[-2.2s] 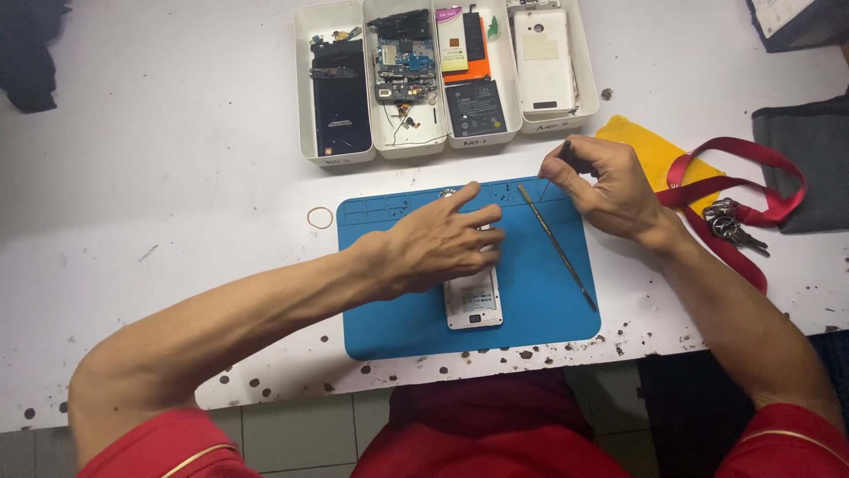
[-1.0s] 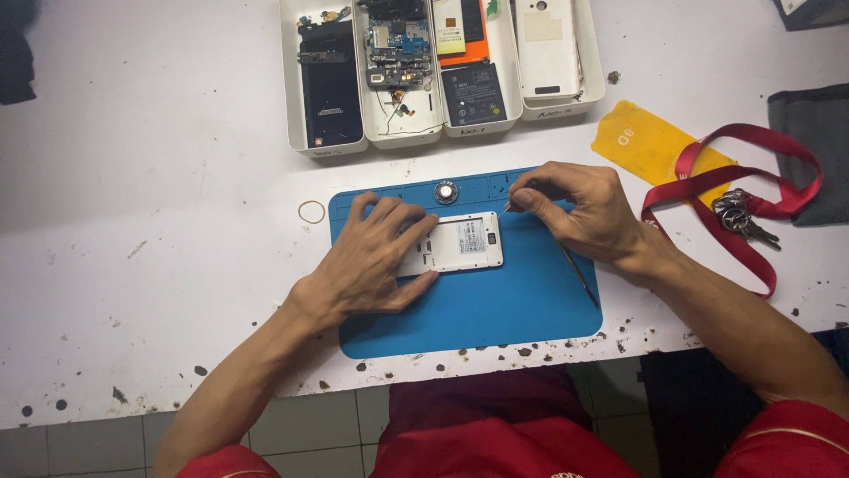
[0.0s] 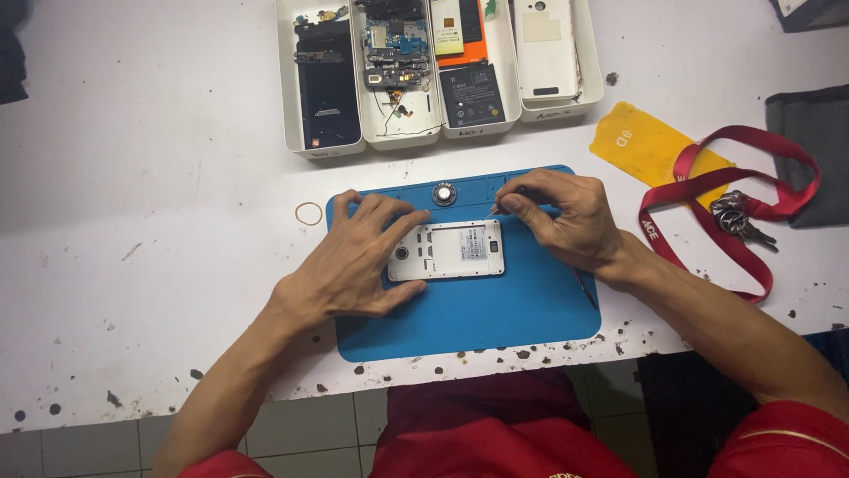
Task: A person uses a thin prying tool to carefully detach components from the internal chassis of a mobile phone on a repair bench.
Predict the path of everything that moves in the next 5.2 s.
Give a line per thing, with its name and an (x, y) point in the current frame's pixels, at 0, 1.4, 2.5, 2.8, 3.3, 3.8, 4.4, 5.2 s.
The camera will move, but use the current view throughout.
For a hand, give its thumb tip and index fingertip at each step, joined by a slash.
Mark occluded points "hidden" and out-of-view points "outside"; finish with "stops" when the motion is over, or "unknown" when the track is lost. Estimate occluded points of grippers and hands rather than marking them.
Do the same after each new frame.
small black-handled screwdriver: (508, 200) (495, 207) (494, 201) (497, 208) (503, 204) (506, 211) (505, 213) (504, 219)
right hand: (505, 191)/(498, 193) (480, 208)/(471, 204) (490, 210)/(483, 189) (483, 214)/(477, 200) (491, 212)/(488, 196) (492, 219)/(492, 210) (494, 221)/(492, 210) (493, 228)/(492, 216)

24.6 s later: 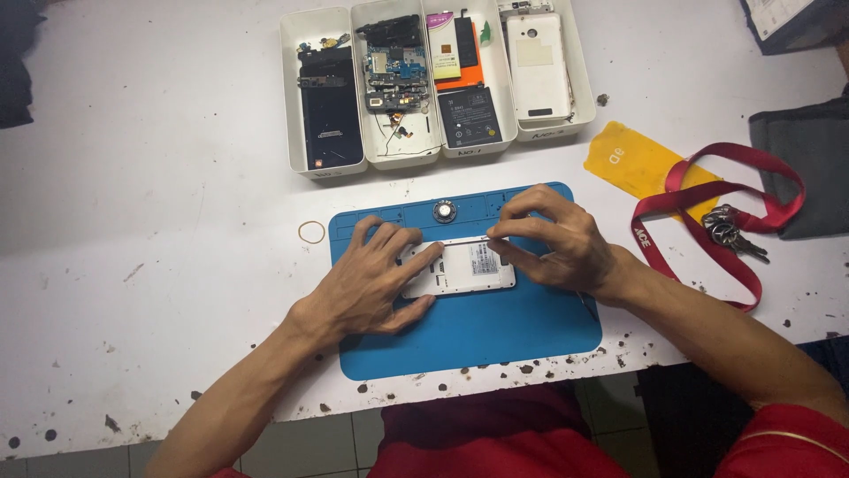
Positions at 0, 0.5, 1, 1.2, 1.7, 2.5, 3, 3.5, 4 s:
right hand: (494, 239)/(491, 233) (493, 240)/(487, 232) (495, 236)/(489, 230) (497, 238)/(490, 235) (494, 242)/(488, 234) (497, 236)/(492, 223) (504, 220)/(494, 227) (488, 234)/(487, 224) (479, 237)/(491, 230)

